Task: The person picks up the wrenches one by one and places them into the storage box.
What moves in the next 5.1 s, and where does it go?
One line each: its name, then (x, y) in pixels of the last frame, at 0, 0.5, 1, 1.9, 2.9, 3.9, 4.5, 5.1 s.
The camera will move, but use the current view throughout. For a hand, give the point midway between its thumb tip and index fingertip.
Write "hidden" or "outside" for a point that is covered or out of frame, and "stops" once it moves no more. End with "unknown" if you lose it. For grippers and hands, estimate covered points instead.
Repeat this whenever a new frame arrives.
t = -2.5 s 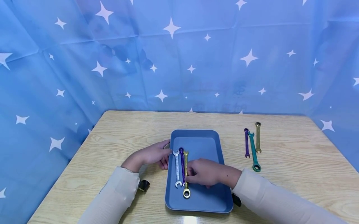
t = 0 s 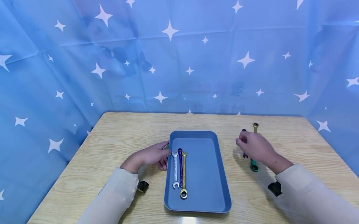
green wrench: (253, 160) (253, 160) (253, 160) (251, 152) stops
right hand: (243, 143) (251, 144) (256, 146) (255, 149) (256, 148) stops

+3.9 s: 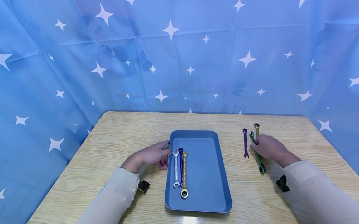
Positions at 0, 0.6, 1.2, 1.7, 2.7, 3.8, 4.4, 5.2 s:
green wrench: (257, 153) (257, 154) (255, 153) (248, 147) (226, 151) (204, 162) (199, 165) (195, 166)
right hand: (260, 149) (260, 149) (260, 147) (253, 142) (231, 147) (211, 159) (205, 161) (199, 167)

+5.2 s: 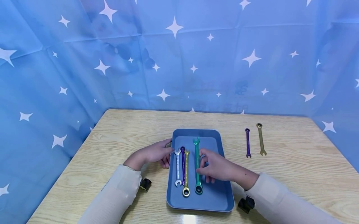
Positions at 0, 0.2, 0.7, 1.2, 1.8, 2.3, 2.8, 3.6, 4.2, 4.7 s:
right hand: (202, 166) (200, 167) (199, 168) (197, 169) (197, 170) (197, 170) (197, 170) (215, 143) (243, 138) (251, 143)

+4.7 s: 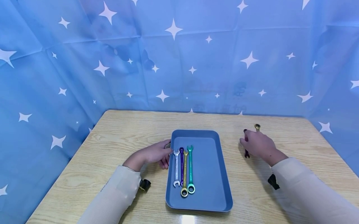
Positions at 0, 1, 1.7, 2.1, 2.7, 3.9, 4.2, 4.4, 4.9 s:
purple wrench: (246, 144) (246, 142) (248, 145) (250, 146) (248, 145) (244, 147) (242, 148) (240, 148) (236, 150)
right hand: (249, 143) (249, 146) (251, 148) (253, 149) (251, 148) (249, 149) (247, 150) (244, 151) (240, 153)

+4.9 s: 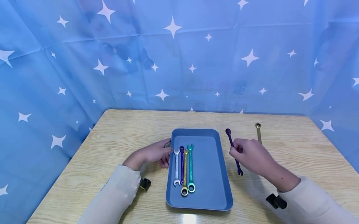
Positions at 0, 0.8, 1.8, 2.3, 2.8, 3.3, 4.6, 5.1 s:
purple wrench: (234, 152) (226, 156) (209, 159) (203, 162) (197, 167) stops
right hand: (240, 153) (232, 156) (214, 160) (208, 163) (202, 168) (202, 172) stops

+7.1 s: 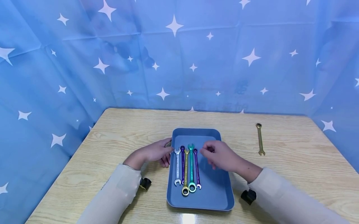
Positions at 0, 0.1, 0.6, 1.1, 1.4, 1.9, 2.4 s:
right hand: (207, 154) (211, 149) (234, 138) (250, 137) (259, 137) (264, 140) (263, 142)

